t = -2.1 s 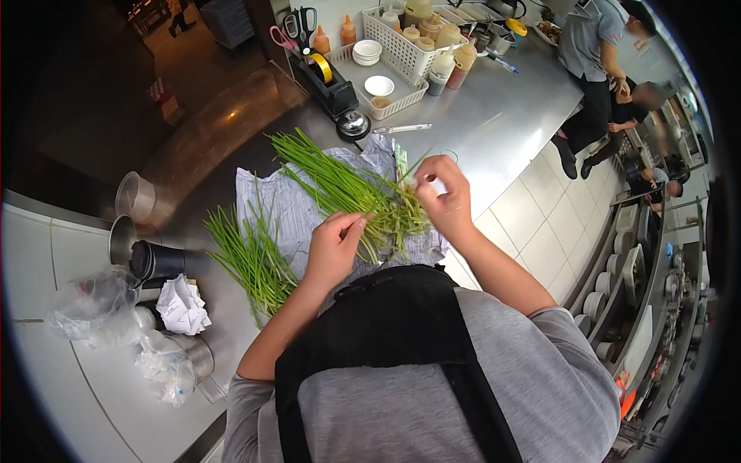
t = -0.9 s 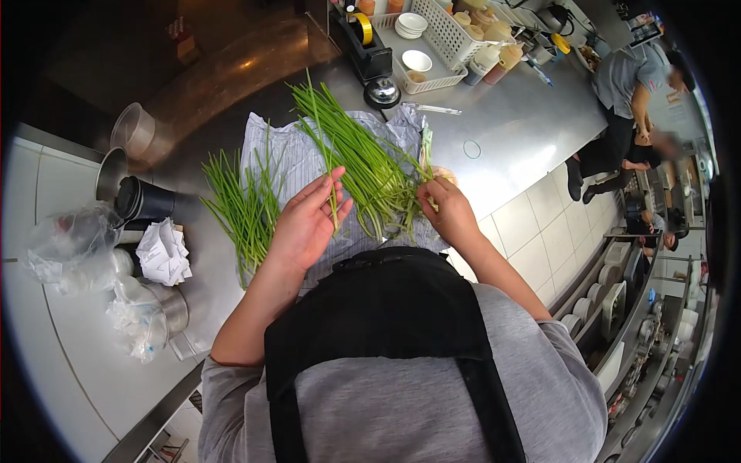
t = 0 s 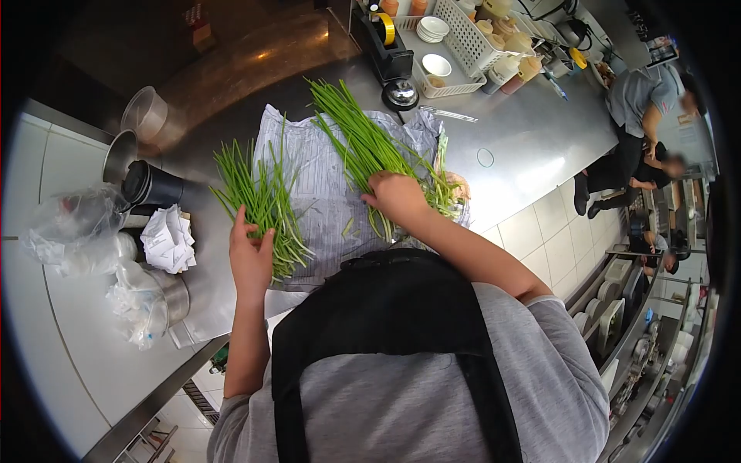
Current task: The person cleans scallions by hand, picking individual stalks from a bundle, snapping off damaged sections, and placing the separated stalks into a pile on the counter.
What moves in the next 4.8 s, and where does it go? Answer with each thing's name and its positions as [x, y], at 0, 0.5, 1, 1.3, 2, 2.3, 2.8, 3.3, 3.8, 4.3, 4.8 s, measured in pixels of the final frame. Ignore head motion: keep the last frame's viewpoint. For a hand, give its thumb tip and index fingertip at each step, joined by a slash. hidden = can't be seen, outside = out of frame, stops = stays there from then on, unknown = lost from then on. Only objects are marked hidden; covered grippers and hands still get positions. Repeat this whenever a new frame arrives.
green scallion stalk: hidden hidden [372, 117] [402, 119] [420, 133] [454, 129] [465, 127] [396, 128] [391, 132] [254, 191] hidden
torn scallion leaf: hidden hidden hidden hidden [321, 130] [334, 142] hidden hidden hidden hidden hidden
left hand: [268, 230]/[251, 212] [281, 228]/[273, 212] [303, 197]/[299, 184] [358, 185]/[354, 172] [353, 162]/[358, 161] [354, 170]/[349, 163] [354, 160]/[336, 144] [411, 138]/[428, 143] [398, 169]/[413, 168] [262, 219]/[262, 203] [333, 223]/[330, 203]
right hand: [371, 197]/[378, 189] [371, 199]/[379, 193] [385, 177]/[387, 177] [394, 172]/[390, 172] [417, 167]/[412, 170] [449, 167]/[441, 168] [464, 170]/[456, 176] [426, 194]/[425, 199] [493, 166]/[484, 171] [445, 183]/[446, 174] [363, 197]/[370, 193]

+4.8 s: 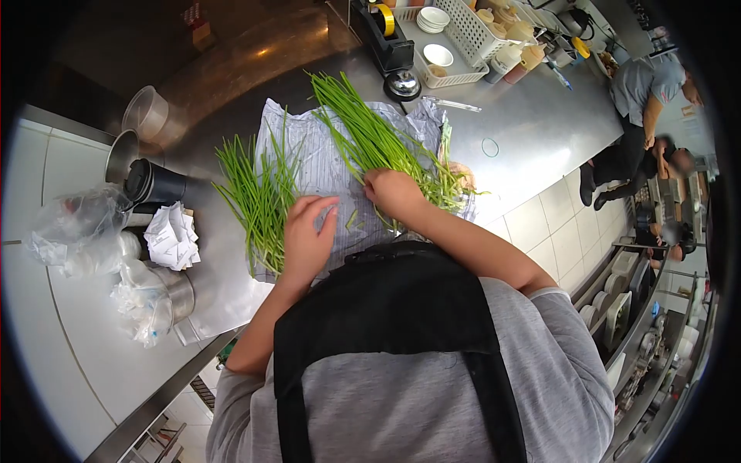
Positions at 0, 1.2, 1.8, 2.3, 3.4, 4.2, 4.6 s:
green scallion stalk: hidden [324, 160] [343, 145] [373, 139] hidden hidden hidden
left hand: [336, 215]/[332, 195] [369, 164]/[376, 161] [375, 171]/[383, 160] [370, 180]/[382, 178] [274, 218]/[264, 192] [396, 142]/[399, 139] [387, 137]/[391, 132]
right hand: [367, 189]/[373, 185] [458, 177]/[454, 166] [454, 181]/[453, 171] [436, 174]/[431, 155] [403, 163]/[406, 157] [407, 164]/[406, 162] [425, 154]/[419, 153]

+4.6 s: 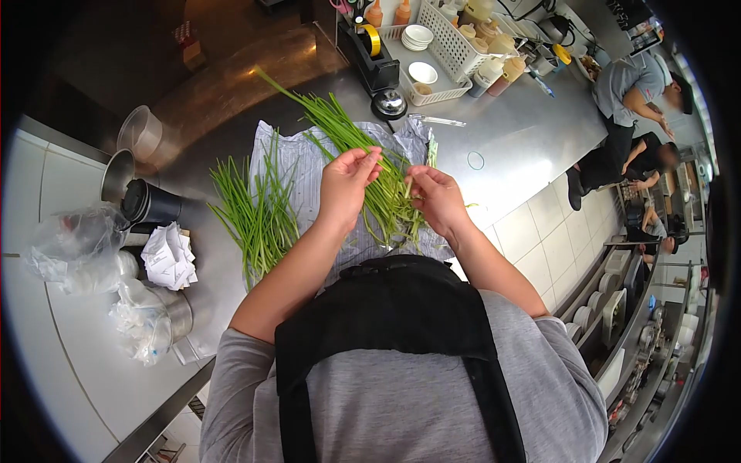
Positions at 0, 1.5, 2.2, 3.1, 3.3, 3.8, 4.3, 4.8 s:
green scallion stalk: [330, 125] [278, 185] hidden hidden hidden hidden hidden hidden
green scallion stalk: hidden hidden hidden [369, 146] [358, 149] [406, 174] [280, 205] hidden
left hand: [376, 156]/[380, 151] [298, 246]/[297, 230] [348, 218]/[344, 211] [373, 184]/[379, 183] [366, 180]/[371, 177] [381, 214]/[382, 214] [300, 233]/[301, 230] [259, 244]/[247, 235]
right hand: [413, 171]/[407, 170] [405, 149]/[406, 137] [377, 189]/[387, 184] [388, 211]/[386, 212] [394, 226]/[391, 228] [443, 151]/[433, 125] [435, 190]/[425, 187] [419, 179]/[421, 175]

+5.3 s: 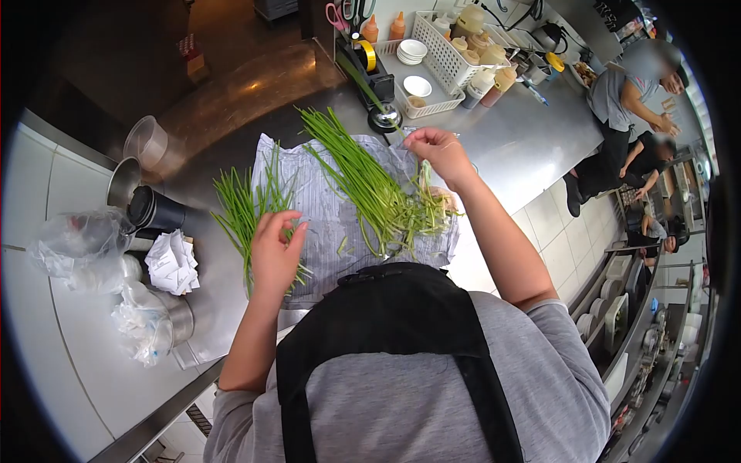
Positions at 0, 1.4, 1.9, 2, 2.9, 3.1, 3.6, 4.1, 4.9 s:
green scallion stalk: [380, 106] [456, 210] [483, 199] [485, 203] [480, 202] [497, 198] [472, 183] [437, 163] [370, 193]
left hand: [303, 228]/[297, 217] [407, 222]/[402, 218] [403, 220]/[401, 212] [404, 219]/[402, 212] [390, 207]/[387, 211] [373, 198]/[375, 205] [407, 236]/[403, 224] [400, 232]/[403, 213] [365, 183]/[395, 186]
right hand: [408, 146]/[406, 144] [417, 203]/[413, 203] [426, 200]/[422, 200] [424, 202]/[421, 203] [441, 201]/[438, 204] [459, 194]/[456, 196] [450, 201]/[452, 205] [431, 207]/[443, 206] [409, 241]/[403, 249]

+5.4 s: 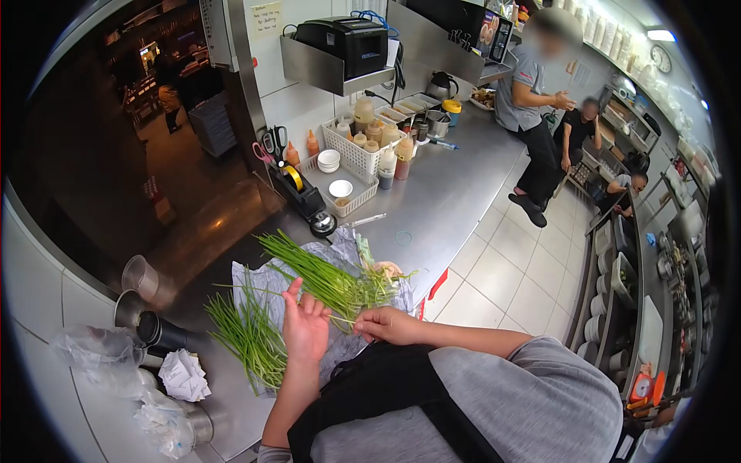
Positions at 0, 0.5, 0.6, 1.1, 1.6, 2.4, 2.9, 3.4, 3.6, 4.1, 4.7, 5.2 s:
green scallion stalk: [301, 299] [290, 282] [303, 276] [252, 313] hidden hidden hidden hidden hidden hidden hidden hidden
green scallion stalk: hidden hidden hidden hidden hidden [297, 248] [285, 235] [296, 242] [283, 238] [286, 231] hidden hidden
left hand: [281, 293]/[300, 279] [295, 292]/[315, 276] [312, 287]/[333, 272] [254, 324]/[240, 320] [313, 269]/[315, 260] [312, 258]/[314, 256] [300, 246]/[302, 239] [302, 249]/[304, 241] [291, 244]/[291, 239] [300, 255]/[305, 246] [350, 285]/[358, 279] [349, 291]/[352, 285]
right hand: [358, 326]/[357, 334] [377, 331]/[380, 336] [395, 320]/[397, 324] [458, 295]/[458, 302] [419, 297]/[418, 301] [356, 280]/[354, 273] [333, 268]/[334, 265] [346, 273]/[345, 276] [359, 279]/[357, 280] [363, 283]/[354, 275] [387, 287]/[382, 287] [445, 306]/[438, 305]

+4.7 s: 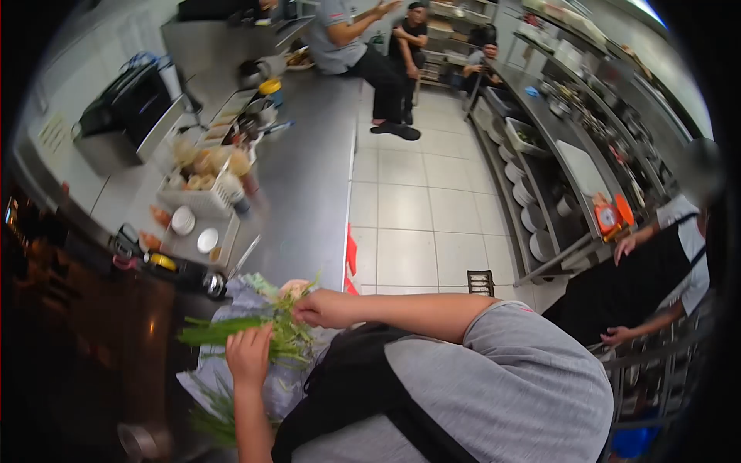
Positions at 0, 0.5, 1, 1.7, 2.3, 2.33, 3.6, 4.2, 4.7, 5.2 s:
green scallion stalk: hidden [319, 314] [273, 286] hidden hidden hidden hidden hidden hidden hidden
left hand: [267, 338]/[269, 328] [270, 342]/[268, 336] [241, 340]/[245, 332] [237, 431]/[221, 435] [282, 351]/[279, 354] [279, 351]/[277, 354] [233, 346]/[240, 340] [239, 420]/[220, 412] [250, 377]/[243, 375] [248, 343]/[251, 338]
right hand: [297, 317]/[293, 318] [362, 296]/[356, 298] [316, 289]/[312, 295] [274, 336]/[267, 338] [267, 333]/[261, 334] [264, 332]/[257, 332] [281, 342]/[281, 338] [274, 326]/[272, 324] [273, 349]/[273, 341] [262, 342]/[263, 343]

